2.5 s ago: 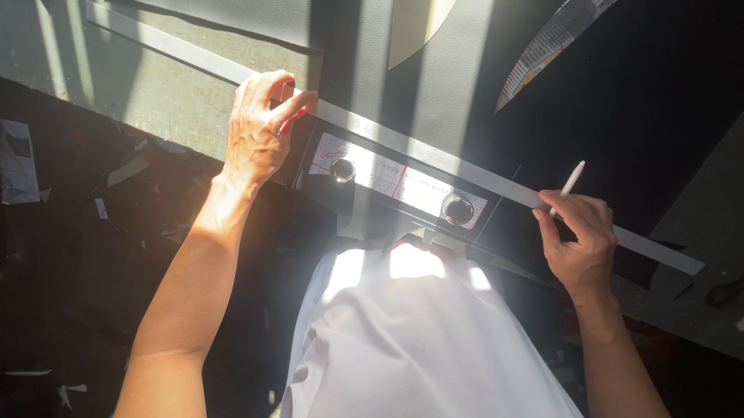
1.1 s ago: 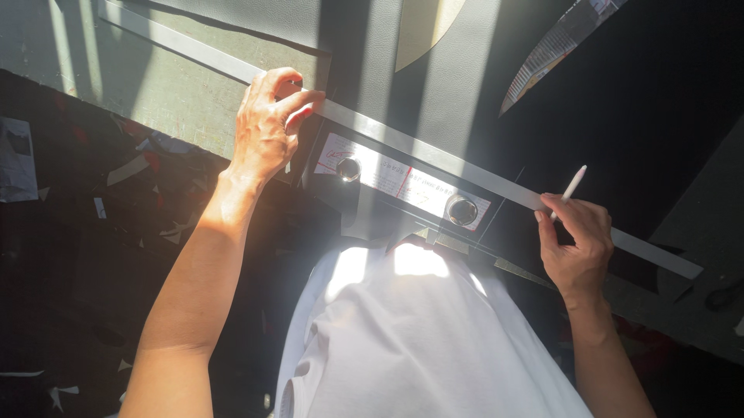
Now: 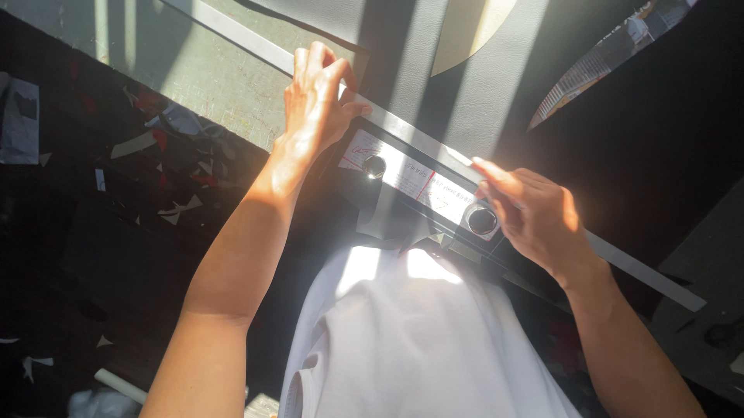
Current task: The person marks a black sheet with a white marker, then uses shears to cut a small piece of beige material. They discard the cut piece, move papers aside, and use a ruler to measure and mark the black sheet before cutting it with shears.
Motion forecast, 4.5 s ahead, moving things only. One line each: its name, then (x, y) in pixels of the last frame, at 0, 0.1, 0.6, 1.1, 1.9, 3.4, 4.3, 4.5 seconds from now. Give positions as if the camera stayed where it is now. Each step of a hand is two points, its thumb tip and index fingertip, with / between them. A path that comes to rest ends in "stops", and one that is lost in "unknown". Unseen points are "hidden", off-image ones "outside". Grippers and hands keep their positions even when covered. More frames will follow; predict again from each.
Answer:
long metal ruler: (413, 136) (406, 141) (400, 150) (407, 136) (494, 131) (630, 70) stops
white marker pen: (472, 165) (441, 172) (438, 185) (556, 240) (596, 185) hidden hidden hidden
shears with red and black handles: hidden hidden hidden hidden outside outside (503, 335) (500, 315)
left hand: (367, 113)/(350, 91) (365, 116)/(347, 93) (365, 122)/(348, 96) (362, 112)/(347, 88) (360, 116)/(352, 88) (515, 232)/(557, 198) (516, 240)/(554, 198) (518, 239)/(553, 198)
right hand: (490, 187)/(481, 166) (456, 190)/(446, 170) (448, 203)/(431, 179) (569, 262)/(561, 237) (576, 213)/(585, 212) outside (480, 378)/(480, 350) (464, 350)/(477, 330)

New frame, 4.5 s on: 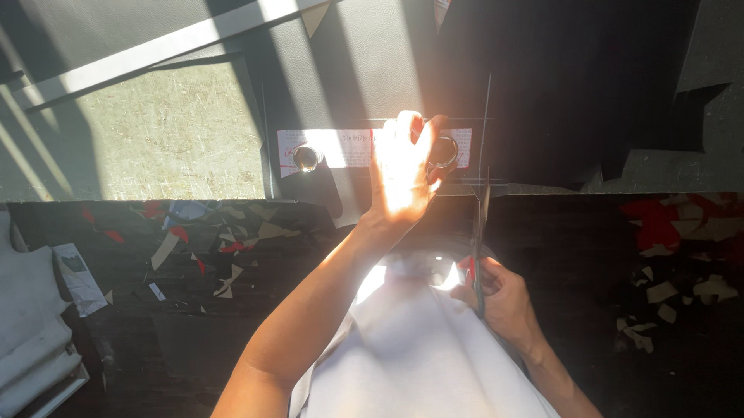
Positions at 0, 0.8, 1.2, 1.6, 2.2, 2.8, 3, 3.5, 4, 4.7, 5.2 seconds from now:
shears with red and black handles: (479, 244) (474, 242) (476, 228) (477, 211) (502, 215) (541, 170) (544, 157) (549, 150) (552, 145) (540, 141) (527, 139)
left hand: (438, 172)/(438, 120) (435, 172)/(439, 119) (433, 173)/(437, 121) (439, 178)/(442, 127) (440, 179)/(440, 122) (460, 180)/(455, 184) (473, 163)/(473, 167) (479, 157)/(477, 158) (483, 156)/(478, 157) (504, 158)/(502, 162) (503, 160)/(502, 164)
right hand: (453, 295)/(461, 270) (445, 284)/(455, 269) (445, 266)/(456, 254) (447, 253)/(459, 240) (491, 256)/(488, 246) (585, 212)/(579, 188) (590, 197)/(582, 174) (589, 194)/(579, 167) (593, 189)/(587, 164) (584, 182)/(575, 159) (575, 175)/(570, 154)

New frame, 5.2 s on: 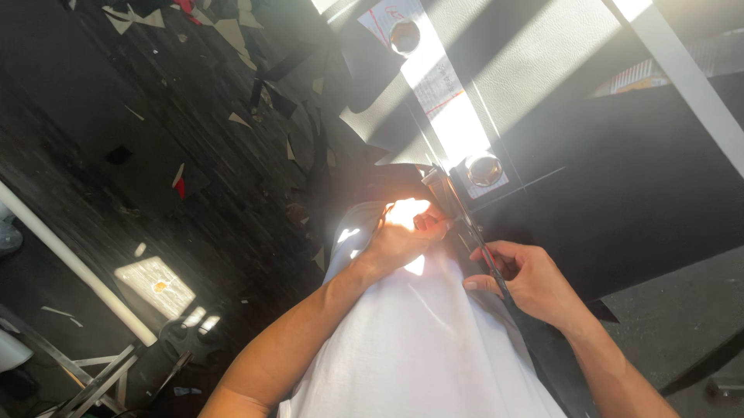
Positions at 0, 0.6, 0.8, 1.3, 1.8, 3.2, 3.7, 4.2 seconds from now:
shears with red and black handles: (473, 230) (475, 224) (476, 223) (475, 215) (476, 207) (472, 187) (470, 176) (469, 166)
left hand: (446, 224)/(441, 224) (417, 159)/(419, 159) (418, 159)/(419, 159) (420, 161)/(422, 163) (424, 166)/(422, 169) (437, 181)/(430, 188) (441, 185)/(433, 188) (444, 188)/(437, 192)
right hand: (468, 285)/(478, 268) (464, 277)/(477, 263) (467, 276)/(479, 262) (467, 267)/(480, 255) (466, 264)/(477, 246) (461, 244)/(477, 234) (474, 223)/(476, 218) (457, 223)/(480, 206)

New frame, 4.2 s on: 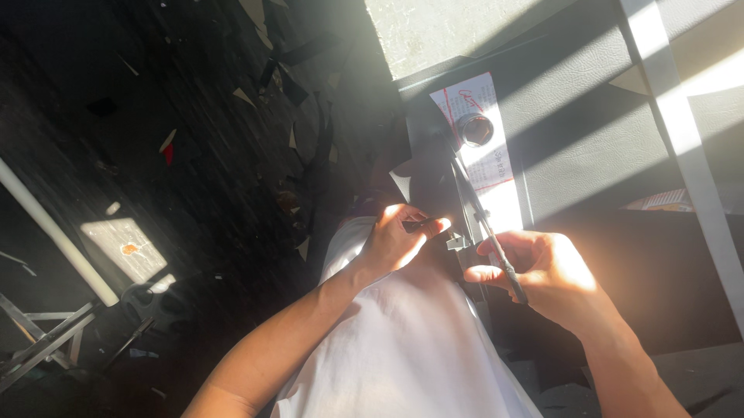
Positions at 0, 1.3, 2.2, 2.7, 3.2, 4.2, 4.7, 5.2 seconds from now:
shears with red and black handles: (482, 218) (479, 190) (478, 175) (464, 178) (557, 312) (537, 283) (540, 270) (541, 248)
left hand: (446, 225)/(435, 223) (444, 234)/(437, 230) (451, 235)/(434, 230) (431, 219)/(415, 206) (468, 221)/(473, 184) (494, 210)/(515, 176) (488, 215)/(503, 176) (486, 214)/(501, 181)
right hand: (464, 273)/(482, 255) (486, 267)/(489, 236) (472, 235)/(477, 209) (490, 233)/(494, 226) (540, 349)/(543, 337) (525, 324)/(525, 308) (521, 310)/(527, 296) (521, 292)/(526, 277)

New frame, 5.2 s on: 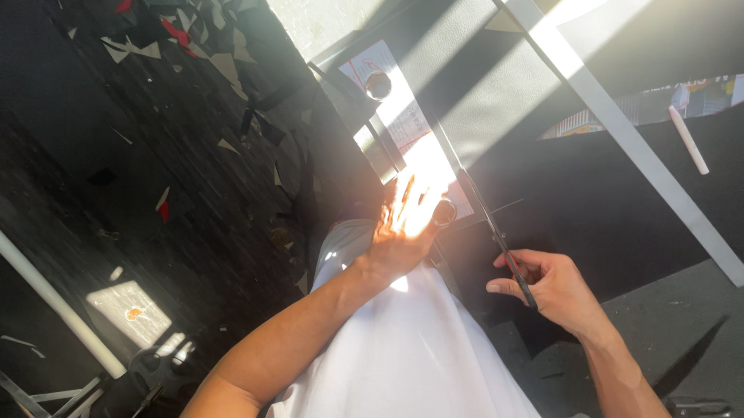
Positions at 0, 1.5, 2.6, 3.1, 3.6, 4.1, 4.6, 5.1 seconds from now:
shears with red and black handles: (500, 238) (467, 186) (453, 157) (447, 143) (442, 129) (458, 199) (288, 200) (239, 149)
left hand: (438, 220)/(440, 187) (418, 192)/(389, 127) (396, 155)/(369, 84) (399, 157)/(371, 84) (400, 156)/(374, 84) (338, 104)/(335, 58) (290, 85)/(285, 86) (274, 95)/(276, 101)
right hand: (490, 286)/(497, 270) (456, 234)/(464, 216) (443, 201)/(447, 186) (434, 186)/(443, 166) (430, 175)/(438, 159) (435, 239)/(439, 216) (253, 235)/(267, 220) (177, 165)/(200, 161)

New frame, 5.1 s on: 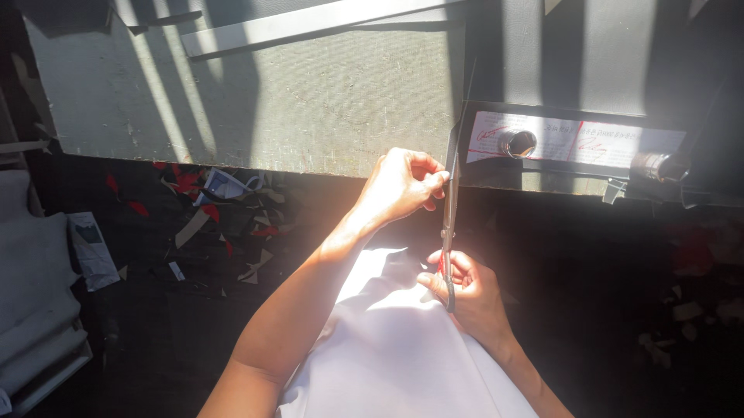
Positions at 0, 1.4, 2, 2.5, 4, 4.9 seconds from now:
shears with red and black handles: (448, 236) (446, 222) (449, 205) (454, 191) (717, 160) outside
round metal weight: (518, 144) (518, 144) (518, 144) (518, 144) (518, 144) (551, 122)
round metal weight: (660, 168) (660, 168) (660, 168) (660, 168) (660, 168) outside
left hand: (448, 177)/(447, 180) (445, 179)/(444, 185) (443, 184)/(442, 190) (440, 193)/(437, 197) (476, 120)/(473, 82) (580, 130)/(585, 93)
right hand: (425, 282)/(430, 268) (417, 261)/(424, 255) (420, 247)/(426, 240) (426, 240)/(431, 233) (667, 190)/(723, 157) outside

